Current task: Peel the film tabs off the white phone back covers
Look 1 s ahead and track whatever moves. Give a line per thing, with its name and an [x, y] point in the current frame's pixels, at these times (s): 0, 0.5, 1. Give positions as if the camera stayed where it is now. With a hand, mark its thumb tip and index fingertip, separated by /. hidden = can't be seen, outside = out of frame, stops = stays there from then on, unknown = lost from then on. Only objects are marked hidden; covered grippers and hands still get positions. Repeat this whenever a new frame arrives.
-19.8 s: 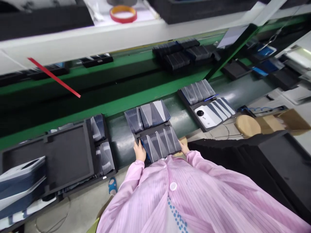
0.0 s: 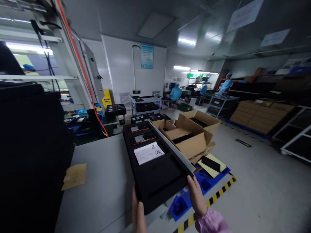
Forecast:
left hand: [138, 199]/[132, 186] outside/[142, 203] outside
right hand: [186, 176]/[184, 172] [183, 183]/[183, 173] [181, 189]/[183, 176]

